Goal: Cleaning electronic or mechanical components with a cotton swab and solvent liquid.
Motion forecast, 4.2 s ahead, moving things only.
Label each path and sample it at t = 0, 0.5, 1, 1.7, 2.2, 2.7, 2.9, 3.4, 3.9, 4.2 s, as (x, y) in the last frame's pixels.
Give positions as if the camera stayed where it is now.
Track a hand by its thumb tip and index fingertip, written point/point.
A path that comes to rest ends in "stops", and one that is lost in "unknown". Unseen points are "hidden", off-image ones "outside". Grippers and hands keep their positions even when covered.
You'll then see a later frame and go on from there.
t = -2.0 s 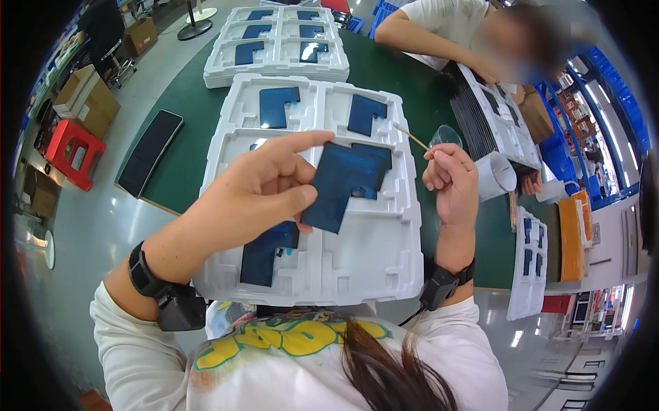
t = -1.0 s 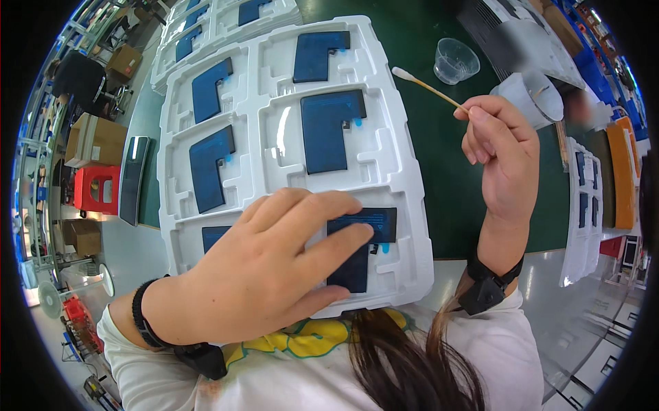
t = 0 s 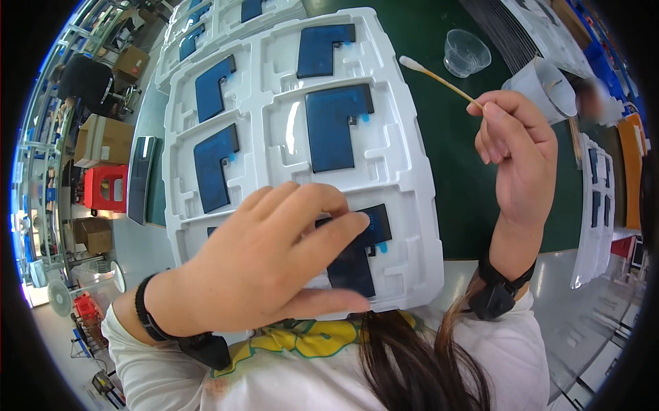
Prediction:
cotton swab: (443, 82) (450, 89) (454, 85) (422, 33) (390, 80) (377, 98) (383, 100) (383, 101) (380, 129) (405, 104)
blue L-shaped battery: (333, 122) (341, 126) (362, 91) (291, 114) (291, 114) (290, 114) (292, 114) (293, 115) stops
left hand: (344, 296)/(357, 222) (338, 175)/(339, 103) (336, 126)/(319, 110) (271, 122)/(283, 110) (275, 126)/(290, 121) (275, 125)/(289, 120) (276, 127)/(290, 120) (278, 131)/(289, 121) stops
right hand: (496, 109)/(478, 103) (498, 115)/(482, 110) (497, 110)/(481, 108) (455, 64)/(441, 67) (430, 94)/(418, 80) (424, 102)/(409, 91) (427, 104)/(413, 93) (430, 106)/(417, 95) (428, 121)/(417, 113) (448, 106)/(438, 96)

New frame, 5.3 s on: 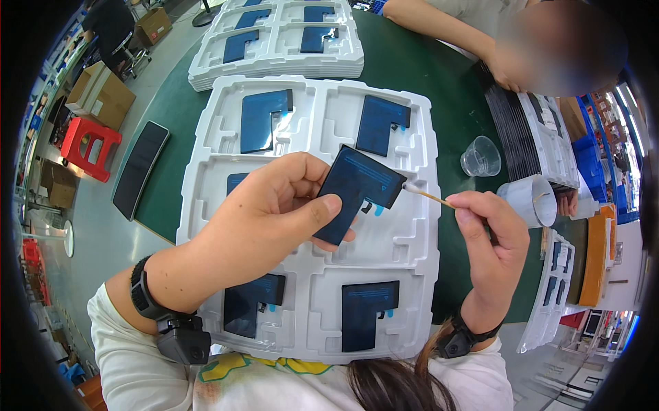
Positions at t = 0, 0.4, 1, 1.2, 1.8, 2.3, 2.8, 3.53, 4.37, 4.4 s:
cotton swab: (430, 196) (420, 217) (442, 198) (444, 197) (430, 196) (433, 192) (432, 195) (427, 200) (414, 220) (418, 217)
blue L-shaped battery: (351, 187) (352, 186) (349, 186) (348, 186) (352, 188) (371, 201) (355, 202) (354, 189) stops
right hand: (462, 209)/(458, 201) (457, 224)/(451, 217) (471, 211)/(468, 202) (474, 210)/(472, 201) (460, 207)/(456, 199) (465, 205)/(461, 196) (466, 207)/(463, 199) (462, 211)/(458, 204) (455, 224)/(449, 216) (456, 224)/(450, 216)

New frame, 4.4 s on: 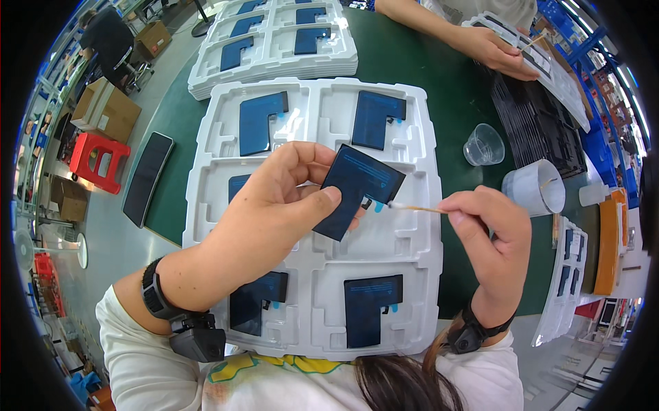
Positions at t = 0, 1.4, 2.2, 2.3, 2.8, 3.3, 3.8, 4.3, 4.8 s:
cotton swab: (419, 209) (428, 205) (458, 179) (471, 176) (470, 171) (470, 170) (453, 173) (449, 166) (456, 163)
blue L-shaped battery: (353, 185) (353, 184) (387, 212) stops
blue L-shaped battery: (374, 116) (374, 116) (374, 116) (374, 116) (378, 123) (396, 99) (360, 127) (369, 136) (376, 168)
left hand: (335, 193)/(336, 159) (340, 183)/(344, 168) (352, 263)/(361, 234) (375, 196)/(378, 162) (371, 140)/(394, 105) (395, 91)/(383, 108) (349, 99)/(347, 116) (356, 150)/(353, 106) (365, 179)/(373, 131)
right hand: (458, 214)/(451, 207) (465, 210)/(459, 204) (490, 194)/(486, 185) (500, 193)/(496, 184) (499, 188)/(495, 179) (499, 188)/(496, 178) (485, 188)/(479, 179) (474, 184)/(470, 172) (479, 180)/(476, 173)

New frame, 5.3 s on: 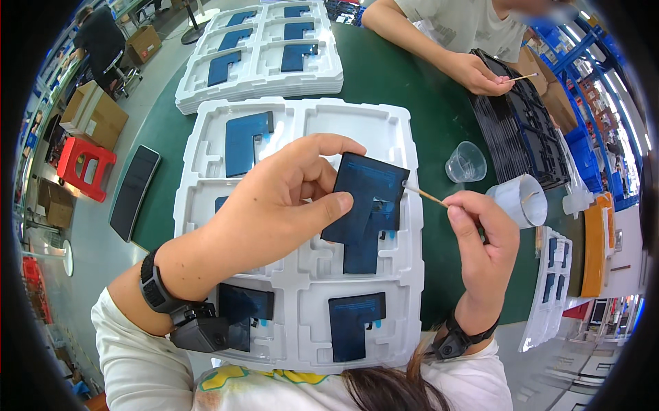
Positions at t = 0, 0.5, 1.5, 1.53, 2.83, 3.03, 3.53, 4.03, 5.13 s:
cotton swab: (427, 196) (423, 210) (434, 198) (432, 198) (422, 220) (437, 201) (424, 218) (445, 197) (444, 194)
blue L-shaped battery: (361, 193) (361, 194) (359, 194) (359, 194) (359, 194) (360, 194) (360, 193) (361, 192) (350, 151)
left hand: (346, 205)/(357, 156) (346, 207)/(359, 158) (344, 202)/(356, 159) (344, 202)/(356, 158) (344, 203)/(358, 157) (346, 203)/(360, 157) (344, 202)/(356, 156) (349, 201)/(358, 154) (330, 180)/(340, 162)
right hand: (456, 208)/(454, 201) (455, 215)/(452, 211) (462, 209)/(459, 205) (462, 209)/(458, 205) (450, 223)/(448, 219) (463, 212)/(461, 207) (453, 223)/(449, 218) (472, 208)/(467, 203) (472, 207)/(470, 200)

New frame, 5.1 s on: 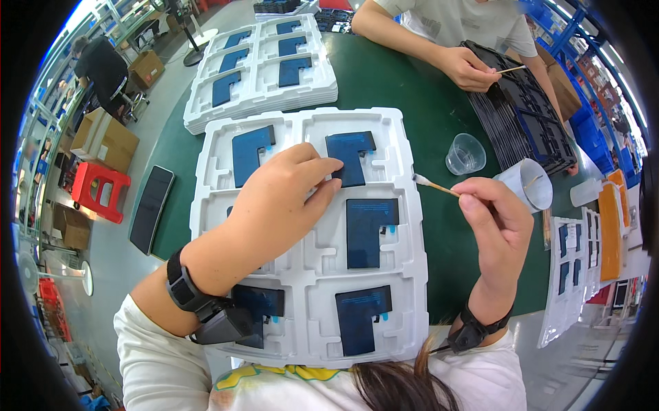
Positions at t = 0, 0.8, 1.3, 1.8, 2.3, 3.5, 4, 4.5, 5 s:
cotton swab: (438, 187) (469, 162) (454, 149) (451, 150) (452, 147) (456, 152) (445, 154) (444, 158) (448, 150)
white plastic tray of batteries: (303, 228) (303, 228) (303, 228) (303, 228) (303, 228) (303, 228) (302, 229) (288, 232) (290, 231)
left hand: (329, 184)/(338, 167) (211, 399)/(217, 405) (234, 405)/(239, 409) (237, 394)/(243, 398) (242, 394)/(247, 399) (216, 361)/(218, 369) (217, 294)/(205, 306) (200, 298)/(179, 321) (207, 298)/(186, 320)
right hand: (466, 197)/(464, 190) (493, 177)/(485, 169) (475, 165)/(467, 160) (471, 165)/(464, 160) (471, 162)/(466, 156) (477, 168)/(470, 164) (466, 171)/(463, 169) (465, 175)/(461, 173) (471, 170)/(466, 167)

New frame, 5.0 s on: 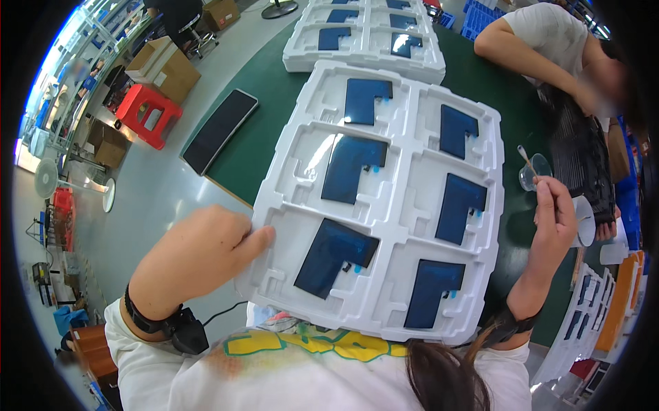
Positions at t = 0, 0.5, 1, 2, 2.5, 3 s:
cotton swab: (529, 163) (528, 161) (536, 164) (545, 166) (579, 184) (566, 188)
blue L-shaped battery: (429, 290) (435, 291) (441, 286) (452, 288) (464, 37) (404, 54)
blue L-shaped battery: (457, 206) (460, 204) (460, 205) (473, 199) (437, 0) (404, 28)
blue L-shaped battery: (455, 129) (457, 126) (462, 127) (475, 117) outside (405, 9)
white plastic tray of batteries: (398, 185) (402, 181) (401, 184) (419, 170) outside (368, 24)
left hand: (268, 235)/(230, 254) (230, 215)/(249, 234) (274, 238)/(282, 213) (253, 243)/(269, 184) (278, 36)/(291, 32) (300, 42)/(286, 42)
right hand: (544, 187)/(539, 184) (543, 186)/(540, 180) (549, 188)/(546, 182) (558, 192)/(554, 184) (584, 209)/(580, 195) (571, 211)/(568, 200)

